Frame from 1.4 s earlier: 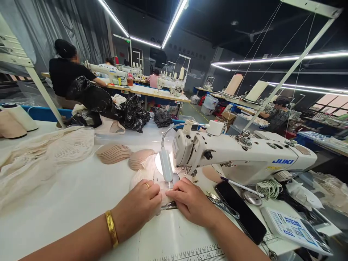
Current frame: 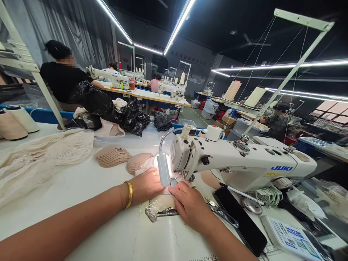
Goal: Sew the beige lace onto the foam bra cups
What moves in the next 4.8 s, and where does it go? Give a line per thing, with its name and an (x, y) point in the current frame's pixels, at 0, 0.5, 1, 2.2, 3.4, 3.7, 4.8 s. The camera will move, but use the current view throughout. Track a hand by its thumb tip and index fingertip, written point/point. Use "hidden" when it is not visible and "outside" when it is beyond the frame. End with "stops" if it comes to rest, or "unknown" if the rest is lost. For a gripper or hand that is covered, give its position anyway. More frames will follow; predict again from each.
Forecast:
beige lace piece with foam cup: (152, 178) (151, 169) (154, 165) outside (132, 257) outside (173, 221)
left hand: (165, 186)/(162, 191) (162, 188)/(164, 192) (157, 181)/(161, 186) (117, 252)/(128, 237) (129, 233)/(143, 224) outside (149, 216)/(155, 221)
right hand: (178, 197)/(169, 194) (178, 199)/(169, 199) (176, 197)/(168, 196) outside/(140, 253) outside/(166, 212) (165, 236)/(155, 227) (181, 194)/(169, 194)

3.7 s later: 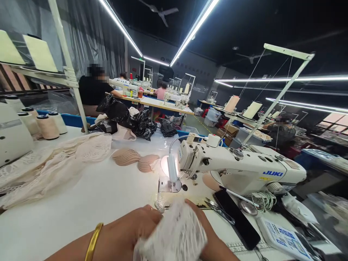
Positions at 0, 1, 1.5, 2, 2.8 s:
beige lace piece with foam cup: (174, 233) (178, 213) (176, 210) (173, 202) (171, 191)
left hand: outside (158, 208)/(164, 212) (160, 201)/(162, 204) unknown
right hand: (174, 219)/(166, 211) (185, 192)/(175, 191) (186, 191)/(176, 190) (187, 193)/(179, 199) (191, 186)/(184, 185)

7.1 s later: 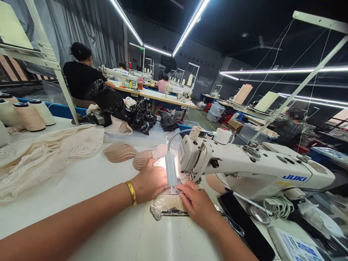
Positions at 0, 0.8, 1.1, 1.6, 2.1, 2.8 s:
beige lace piece with foam cup: (163, 161) (161, 171) (162, 168) (163, 167) (155, 172) (146, 190)
right hand: (183, 194)/(176, 190) (183, 193)/(177, 191) (183, 193)/(177, 191) (184, 193)/(177, 192) (183, 193)/(177, 191) (161, 195)/(154, 192)

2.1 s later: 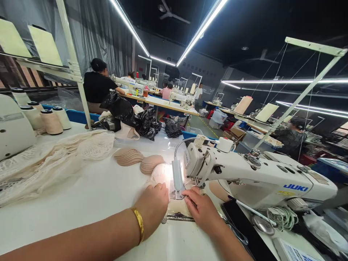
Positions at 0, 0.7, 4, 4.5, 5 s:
beige lace piece with foam cup: (161, 176) (153, 192) hidden hidden hidden
black thread snips: (229, 224) (229, 224) (223, 227) (174, 231) (205, 220)
beige lace piece: hidden hidden hidden (160, 242) (142, 241)
left hand: (157, 210)/(161, 207) (152, 231)/(154, 231) unknown
right hand: (187, 197)/(182, 196) (167, 198)/(161, 195) (222, 225)/(218, 228) (177, 236)/(173, 229) (203, 221)/(200, 220)

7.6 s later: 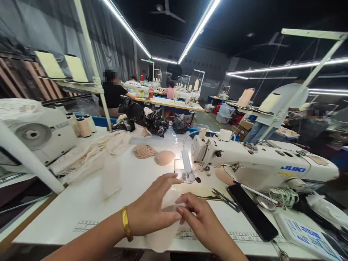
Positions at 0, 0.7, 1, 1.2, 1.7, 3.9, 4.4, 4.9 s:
beige lace piece: (166, 217) (173, 188) (181, 184) (182, 183) (182, 182) (179, 172) (170, 188) (167, 212)
beige foam bra cup: (163, 231) (175, 184) (181, 180) (182, 180) (182, 179) (179, 169) (170, 187) (168, 225)
left hand: (175, 213)/(180, 186) (164, 192)/(162, 197) (172, 185)/(174, 191) (171, 186)/(174, 194) (172, 183)/(180, 189) (175, 170)/(178, 174) (143, 175)/(148, 172) (170, 210)/(173, 202)
right hand: (177, 206)/(175, 208) (182, 189)/(180, 197) (192, 185)/(183, 188) (195, 186)/(185, 188) (194, 187)/(186, 187) (195, 184)/(187, 182) (184, 190)/(185, 180) (177, 231)/(171, 214)

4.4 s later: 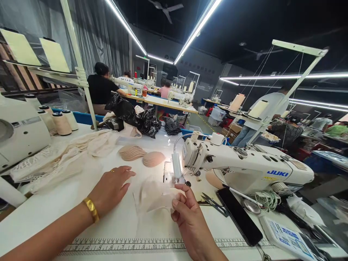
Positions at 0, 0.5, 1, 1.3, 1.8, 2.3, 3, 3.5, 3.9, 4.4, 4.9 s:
beige lace piece: (158, 197) (154, 225) (161, 225) (154, 224) (155, 215) (159, 212) (159, 215) (160, 218) (163, 216) (165, 218) (166, 217)
beige foam bra cup: (158, 196) (154, 241) (159, 252) (156, 235) (161, 226) (166, 223) (164, 227) (162, 233) (168, 240) (171, 245) (172, 244)
left hand: (130, 182)/(135, 178) (156, 224)/(161, 213) (158, 244)/(168, 230) (149, 219)/(156, 202) (153, 207)/(155, 197) (162, 205)/(168, 200) (162, 200)/(169, 201) (167, 208)/(173, 206) (170, 221)/(176, 210) (168, 219)/(172, 207) unknown
right hand: (173, 199)/(175, 187) (164, 248)/(159, 226) (174, 215)/(175, 198) (186, 211)/(173, 204) (173, 218)/(178, 198) (179, 212)/(182, 198) (171, 223)/(179, 199) (171, 213)/(179, 189) (181, 196)/(182, 185) (187, 200)/(177, 191) (182, 207)/(179, 190)

